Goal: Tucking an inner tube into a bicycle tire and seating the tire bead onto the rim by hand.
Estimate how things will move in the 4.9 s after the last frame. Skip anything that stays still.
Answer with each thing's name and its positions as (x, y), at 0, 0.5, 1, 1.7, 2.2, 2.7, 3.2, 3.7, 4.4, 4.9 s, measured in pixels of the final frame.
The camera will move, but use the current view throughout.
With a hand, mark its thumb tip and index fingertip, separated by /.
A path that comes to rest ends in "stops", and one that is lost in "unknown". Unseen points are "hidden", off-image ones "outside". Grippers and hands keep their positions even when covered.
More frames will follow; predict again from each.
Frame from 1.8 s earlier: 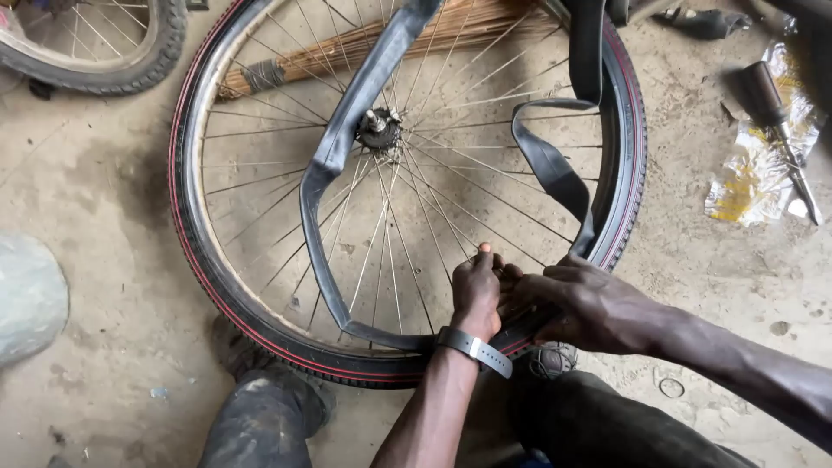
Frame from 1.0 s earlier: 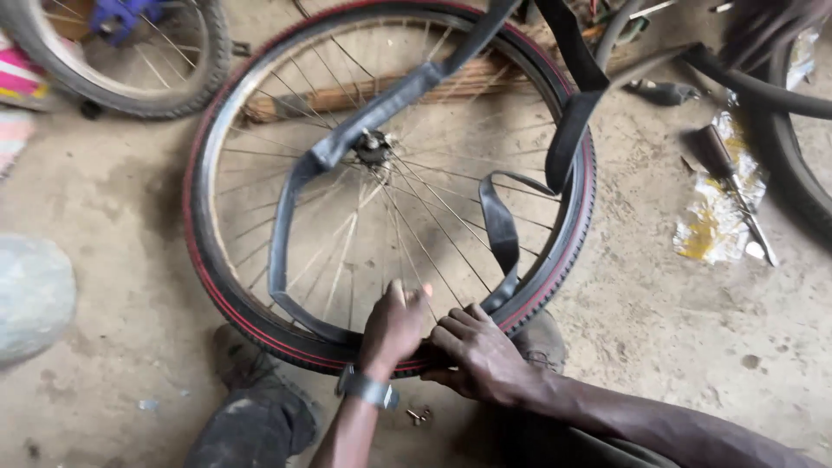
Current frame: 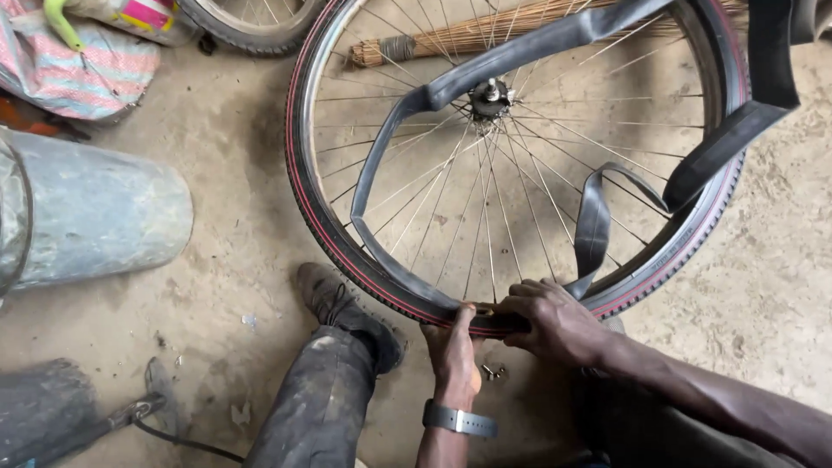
black rubber inner tube: (442, 91) (448, 93) (456, 106) (455, 101) (453, 102) (453, 102) (449, 105) (445, 103) (452, 107) (454, 109)
left hand: (470, 307)/(448, 301) (473, 308)/(456, 303) (478, 314)/(443, 300) (478, 314)/(460, 302) (479, 316)/(463, 311) (478, 319)/(471, 303) (478, 318)/(467, 302) (478, 321)/(471, 303) (490, 327)/(475, 303) (490, 329)/(479, 309)
right hand: (505, 343)/(489, 309) (485, 311)/(486, 308) (499, 244)/(496, 257) (478, 330)/(481, 306) (504, 285)/(515, 300) (494, 324)/(499, 324) (492, 336)/(496, 327) (498, 333)/(503, 323) (494, 330)/(497, 302) (495, 333)/(506, 309)

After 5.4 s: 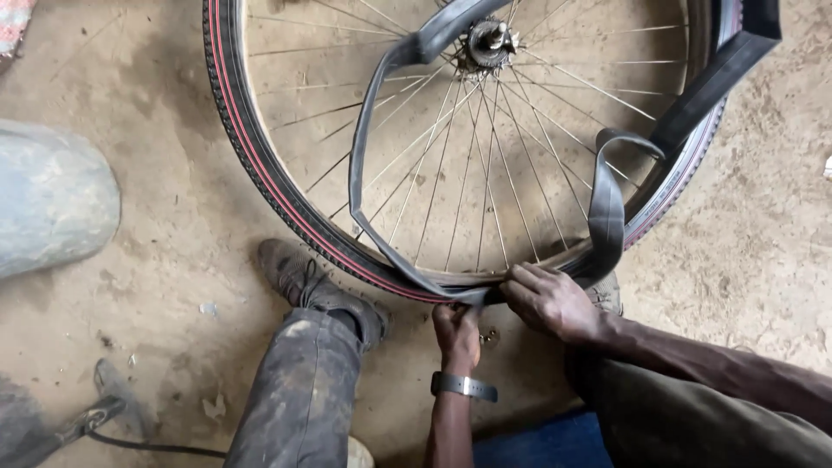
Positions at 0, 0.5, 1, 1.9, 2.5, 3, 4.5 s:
left hand: (484, 299)/(480, 286) (485, 300)/(482, 290) (496, 302)/(496, 305) (500, 290)/(485, 272) (508, 288)/(494, 276) (496, 285)/(489, 283) (455, 315)/(445, 280)
right hand: (508, 298)/(513, 297) (506, 297)/(516, 298) (515, 293)/(507, 266) (511, 297)/(515, 274) (511, 293)/(519, 275) (511, 300)/(509, 271) (519, 297)/(526, 267)

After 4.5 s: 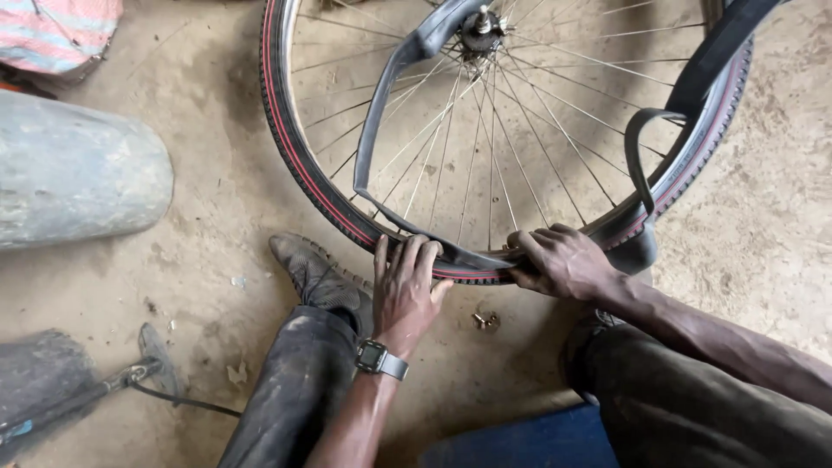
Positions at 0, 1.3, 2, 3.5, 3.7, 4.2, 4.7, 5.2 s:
left hand: (450, 286)/(440, 250) (440, 263)/(443, 257) (447, 273)/(455, 264) (496, 257)/(471, 241) (494, 259)/(482, 235) (496, 259)/(484, 243) (536, 293)/(521, 239) (530, 261)/(520, 249)
right hand: (510, 274)/(518, 247) (505, 270)/(520, 249) (527, 271)/(529, 253) (526, 279)/(520, 237) (552, 279)/(545, 246) (567, 153)/(576, 141) (579, 267)/(586, 253) (573, 269)/(571, 250)

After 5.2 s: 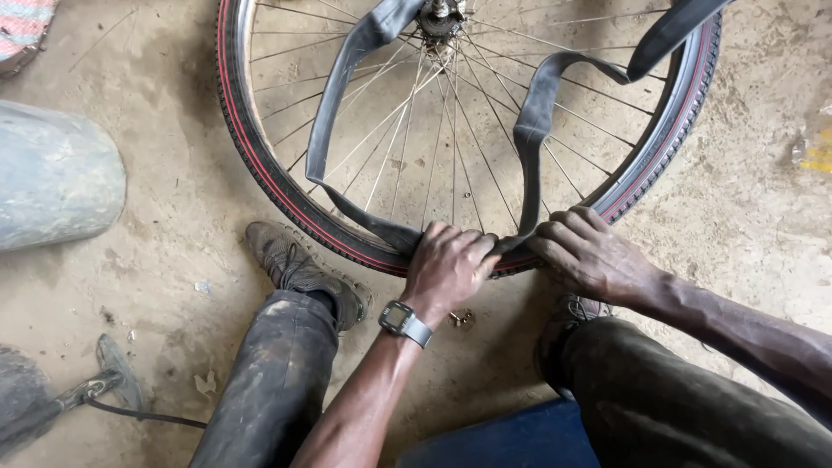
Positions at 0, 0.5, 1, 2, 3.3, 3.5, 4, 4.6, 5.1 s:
bicycle wheel with red-striped tire: (447, 49) (442, 46) (434, 48) (423, 47) (438, 45) (437, 41) (429, 50) (437, 48) (414, 64)
black rubber inner tube: (387, 20) (382, 13) (370, 23) (370, 25) (385, 31) (386, 29) (376, 42) (380, 37) (358, 66)
left hand: (500, 258)/(491, 246) (413, 278)/(382, 269) (424, 256)/(432, 253) (415, 290)/(393, 242) (424, 281)/(432, 248) (430, 290)/(432, 249) (438, 290)/(423, 245) (452, 290)/(436, 255) (466, 310)/(441, 269)
right hand: (541, 266)/(540, 247) (475, 284)/(502, 240) (453, 273)/(466, 231) (490, 265)/(509, 235) (521, 264)/(501, 248) (524, 263)/(501, 250) (503, 283)/(493, 253) (509, 261)/(513, 247) (516, 259)/(521, 252)

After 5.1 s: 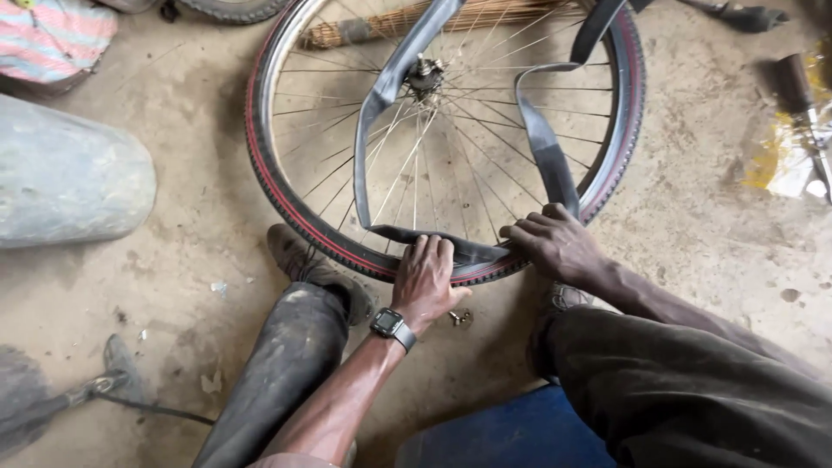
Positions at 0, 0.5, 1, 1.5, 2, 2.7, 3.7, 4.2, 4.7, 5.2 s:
bicycle wheel with red-striped tire: (429, 88) (429, 91) (410, 85) (399, 89) (397, 95) (399, 94) (399, 99) stops
black rubber inner tube: (385, 88) (385, 84) (361, 81) (352, 88) (351, 89) (354, 83) (348, 89) stops
left hand: (467, 295)/(447, 257) (453, 292)/(447, 258) (415, 285)/(412, 254) (412, 275)/(415, 256) (407, 272)/(413, 268) (432, 285)/(421, 260) (412, 288)/(406, 266) stops
right hand: (510, 247)/(514, 243) (494, 269)/(508, 240) (462, 271)/(473, 236) (449, 279)/(430, 247) (439, 259)/(435, 248) (437, 261)/(435, 253) (485, 276)/(482, 242) (468, 264)/(468, 241) (465, 264)/(467, 240) (471, 263)/(465, 241)

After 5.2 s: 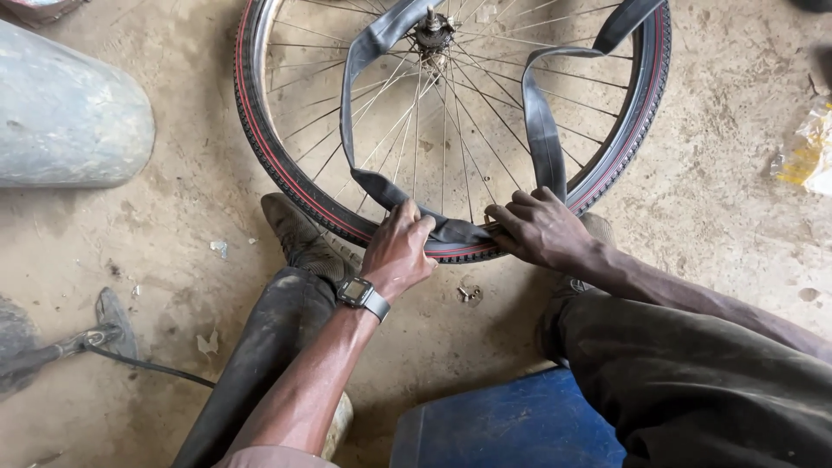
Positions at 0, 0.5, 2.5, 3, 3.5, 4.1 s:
bicycle wheel with red-striped tire: (437, 55) (440, 55) (436, 55) (440, 48) (425, 43) (420, 88)
black rubber inner tube: (382, 35) (385, 31) (379, 29) (384, 15) (372, 16) (367, 56)
screwdriver with dark wooden handle: hidden hidden hidden hidden outside (485, 357)
left hand: (431, 263)/(427, 235) (447, 273)/(428, 228) (466, 234)/(469, 244) (452, 231)/(443, 240) (451, 235)/(441, 240) (415, 244)/(413, 241)
right hand: (497, 238)/(493, 213) (493, 254)/(492, 218) (783, 83)/(779, 75) unknown

